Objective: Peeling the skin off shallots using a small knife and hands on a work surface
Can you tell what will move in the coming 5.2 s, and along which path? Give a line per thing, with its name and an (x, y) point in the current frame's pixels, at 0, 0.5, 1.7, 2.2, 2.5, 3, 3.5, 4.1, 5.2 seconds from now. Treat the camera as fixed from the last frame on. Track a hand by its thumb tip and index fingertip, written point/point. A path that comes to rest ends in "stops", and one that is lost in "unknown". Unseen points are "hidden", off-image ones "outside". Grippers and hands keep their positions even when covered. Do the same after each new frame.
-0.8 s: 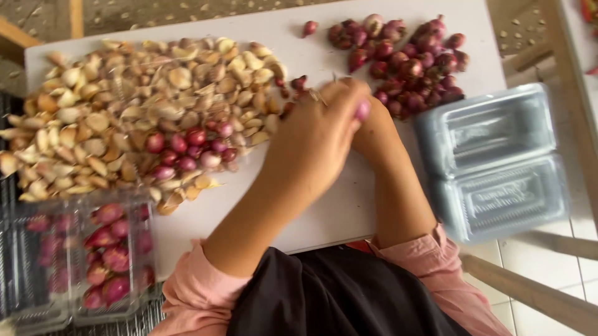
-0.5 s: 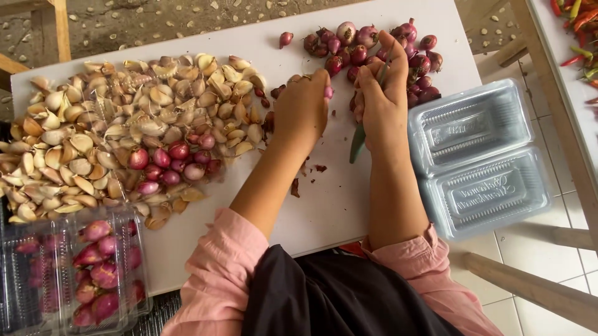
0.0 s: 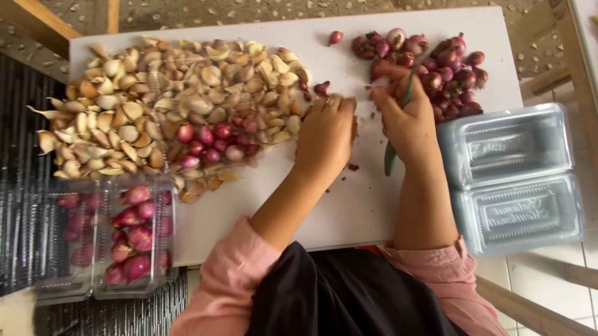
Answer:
small green-handled knife: (399, 121) (256, 45) hidden (198, 175) (197, 219) (219, 216) (187, 246) (203, 233) (337, 110)
clear clamshell box of peeled shallots: (217, 126) (215, 124) (209, 120) (104, 222) (110, 227) (119, 227) (113, 221) (108, 217) hidden
empty clear clamshell box: (511, 179) (511, 179) (511, 179) (511, 179) (511, 179) (511, 179) (511, 179) (511, 179) (485, 178)
left hand: (346, 117)/(351, 107) (223, 182)/(216, 168) (188, 185)/(198, 180) (9, 272)/(23, 278) (18, 268)/(28, 257) (12, 279)/(22, 260) (27, 253)/(39, 232) (53, 240)/(42, 244) (434, 187)/(449, 190)
right hand: (379, 90)/(377, 73) (253, 70)/(260, 55) (240, 37)/(241, 33) (161, 195)/(156, 175) (158, 238)/(164, 210) (189, 232)/(196, 204) (146, 241)/(151, 235) (160, 248)/(171, 246) (322, 72)/(319, 57)

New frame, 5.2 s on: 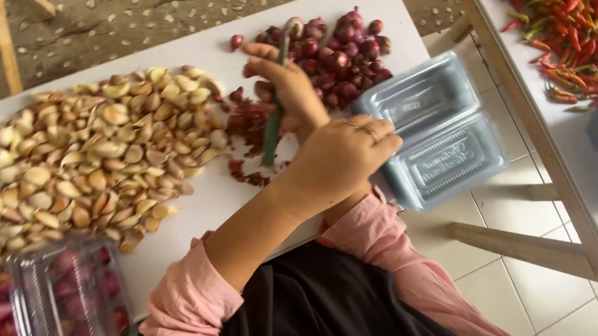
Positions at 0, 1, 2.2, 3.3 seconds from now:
small green-handled knife: (277, 98) (286, 90) stops
empty clear clamshell box: (435, 131) (462, 118) (451, 120) (458, 114)
left hand: (379, 145)/(392, 144) (408, 128)/(402, 135) (386, 132)/(390, 141) (405, 124)/(401, 138)
right hand: (250, 64)/(243, 50) (265, 62)/(260, 51) stops

